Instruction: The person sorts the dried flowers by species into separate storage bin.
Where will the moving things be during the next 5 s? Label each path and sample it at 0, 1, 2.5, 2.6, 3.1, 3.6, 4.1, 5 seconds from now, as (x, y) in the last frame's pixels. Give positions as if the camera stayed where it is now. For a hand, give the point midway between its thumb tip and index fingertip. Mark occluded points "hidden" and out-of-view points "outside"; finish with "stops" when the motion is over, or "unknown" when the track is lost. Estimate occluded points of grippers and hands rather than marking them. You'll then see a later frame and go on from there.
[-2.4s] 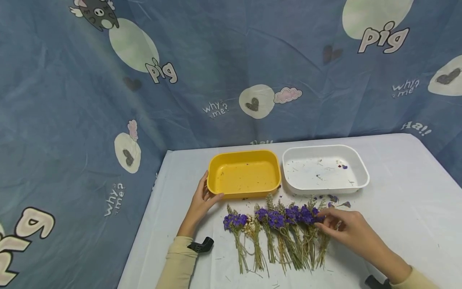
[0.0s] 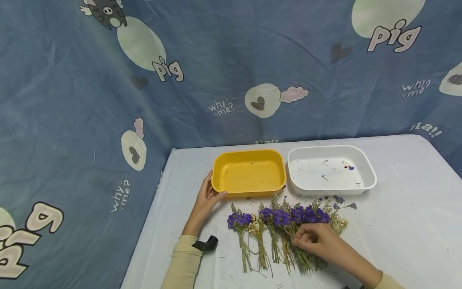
purple dried flower bundle: (292, 236) (290, 223) (266, 177) (263, 176) (255, 171) (251, 175) stops
right hand: (286, 242) (283, 228) (259, 183) (257, 180) (249, 175) (246, 178) stops

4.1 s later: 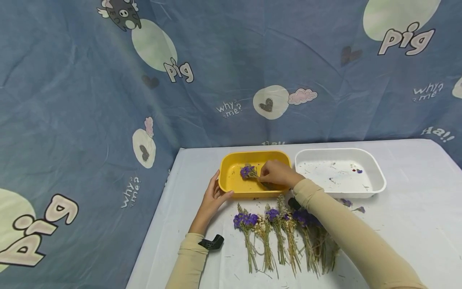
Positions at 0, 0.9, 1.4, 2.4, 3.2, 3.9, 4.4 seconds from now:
right hand: (254, 181) (253, 179) (257, 171) (274, 188) (290, 212) (300, 230) (297, 241)

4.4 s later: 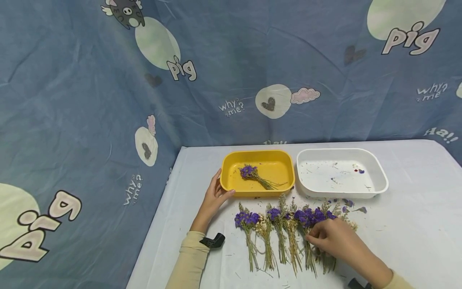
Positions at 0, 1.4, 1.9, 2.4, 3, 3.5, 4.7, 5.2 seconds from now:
purple dried flower bundle: (308, 234) (309, 233) (307, 233) (307, 233) (305, 232) (305, 229) (301, 214) (299, 209)
right hand: (298, 240) (300, 241) (299, 239) (300, 239) (299, 237) (300, 232) (297, 216) (293, 213)

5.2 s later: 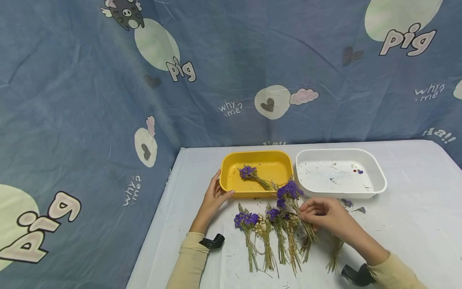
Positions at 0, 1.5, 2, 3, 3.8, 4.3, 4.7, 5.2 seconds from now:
purple dried flower bundle: (298, 210) (283, 182) (275, 177) (264, 173) (259, 175) (255, 180) stops
right hand: (293, 213) (278, 184) (270, 178) (258, 173) (253, 175) (253, 178) (253, 177) (256, 174)

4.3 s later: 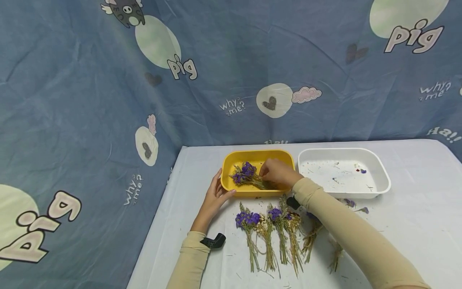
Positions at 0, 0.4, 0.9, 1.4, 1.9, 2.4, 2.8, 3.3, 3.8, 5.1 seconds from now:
right hand: (254, 177) (255, 176) (257, 174) (261, 169) (266, 173) (272, 178) (279, 181) (286, 189) (291, 203) (309, 225)

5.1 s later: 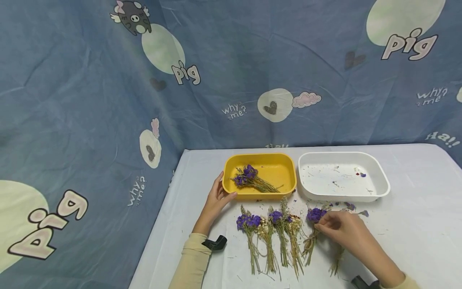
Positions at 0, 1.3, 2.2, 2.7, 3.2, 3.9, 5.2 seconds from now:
purple dried flower bundle: (317, 227) (318, 231) (317, 230) (316, 228) (313, 220) (311, 204) (292, 182)
right hand: (309, 227) (309, 241) (310, 236) (309, 232) (308, 223) (304, 206) (285, 182)

